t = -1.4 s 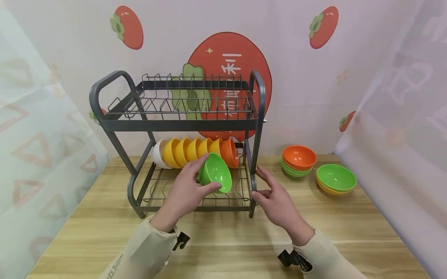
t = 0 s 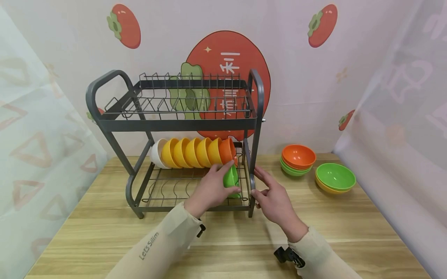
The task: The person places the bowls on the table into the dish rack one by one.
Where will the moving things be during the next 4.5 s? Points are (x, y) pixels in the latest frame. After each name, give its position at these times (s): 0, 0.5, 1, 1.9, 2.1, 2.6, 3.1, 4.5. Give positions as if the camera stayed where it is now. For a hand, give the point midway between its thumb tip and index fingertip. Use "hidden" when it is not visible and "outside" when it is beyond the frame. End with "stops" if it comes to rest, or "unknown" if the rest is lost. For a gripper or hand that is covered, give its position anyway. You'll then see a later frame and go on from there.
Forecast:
green plastic bowl: (335, 177) (335, 177) (335, 177) (335, 177) (335, 177) (337, 178) (340, 169) (233, 178)
left hand: (238, 175) (237, 170) (254, 173) (252, 177) (252, 177) (252, 177) (253, 177) (227, 171)
right hand: (253, 179) (253, 179) (255, 179) (354, 168) (352, 174) (352, 181) (350, 172) (261, 177)

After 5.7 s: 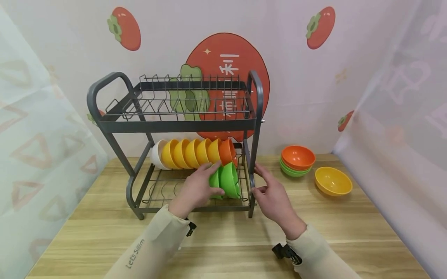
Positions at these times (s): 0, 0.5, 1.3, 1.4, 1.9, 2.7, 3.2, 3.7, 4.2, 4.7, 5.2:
yellow plastic bowl: (333, 181) (333, 181) (333, 181) (333, 181) (333, 181) (332, 181) (331, 181) (311, 175) (269, 191) (217, 175) (189, 175)
left hand: (223, 177) (223, 176) (236, 167) (247, 170) (254, 177) (252, 179) (252, 179) (257, 183) (261, 189) (217, 173) (202, 177)
right hand: (254, 177) (254, 177) (254, 176) (254, 176) (274, 174) (346, 180) (342, 184) (320, 175) (280, 190) (255, 179) (254, 177)

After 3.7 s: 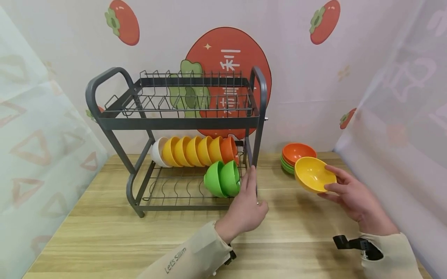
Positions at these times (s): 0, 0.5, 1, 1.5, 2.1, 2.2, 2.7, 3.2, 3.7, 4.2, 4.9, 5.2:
yellow plastic bowl: (315, 175) (273, 193) (218, 176) (190, 174) (200, 178) stops
left hand: (259, 183) (263, 189) (218, 173) (203, 176) (209, 175) (211, 175) (210, 174) (201, 160) (254, 168) (253, 172) stops
right hand: (324, 175) (282, 190) (257, 178) (256, 176) (255, 176) (255, 176) (255, 177) (256, 177) (256, 176) (270, 173) (314, 150) (308, 152)

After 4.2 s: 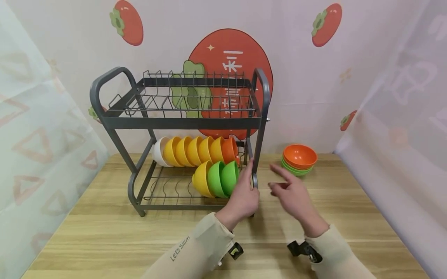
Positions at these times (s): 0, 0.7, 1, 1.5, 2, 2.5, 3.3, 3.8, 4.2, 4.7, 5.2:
orange plastic bowl: (300, 156) (300, 156) (300, 157) (301, 156) (304, 155) (310, 150) (277, 189) (253, 192) (216, 180) (171, 174) (185, 179)
left hand: (254, 172) (254, 174) (254, 174) (254, 174) (254, 174) (254, 174) (258, 181) (237, 183) (201, 172) (165, 167) (186, 173)
right hand: (271, 174) (315, 151) (309, 153) (312, 154) (317, 151) (323, 150) (290, 185) (265, 190) (257, 174) stops

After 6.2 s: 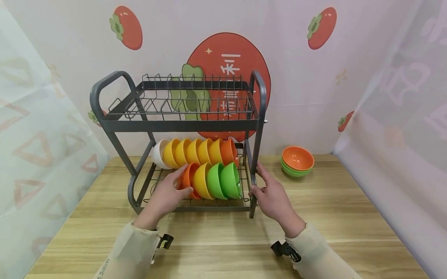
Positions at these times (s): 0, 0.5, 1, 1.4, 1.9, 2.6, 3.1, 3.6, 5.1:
orange plastic bowl: (298, 159) (298, 159) (298, 159) (298, 159) (297, 158) (299, 159) (292, 165) (274, 182) (168, 163)
left hand: (189, 177) (213, 175) (255, 171) (254, 175) (253, 178) (254, 177) (255, 177) (259, 175) (165, 161)
right hand: (254, 174) (254, 175) (255, 176) (288, 163) (307, 161) (312, 156) (306, 164) (286, 181) (254, 175)

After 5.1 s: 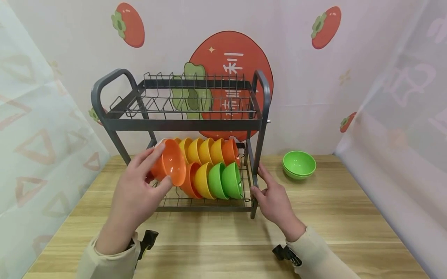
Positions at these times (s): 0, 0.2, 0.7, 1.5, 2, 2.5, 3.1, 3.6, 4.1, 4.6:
orange plastic bowl: (168, 163) (163, 167) (174, 180) stops
left hand: (166, 161) (168, 167) (175, 176) (177, 177) (186, 167) (254, 169) (265, 170) (256, 174) stops
right hand: (256, 176) (255, 176) (256, 176) (256, 176) (255, 175) (256, 175) (258, 176) (282, 170) (310, 164) (313, 164)

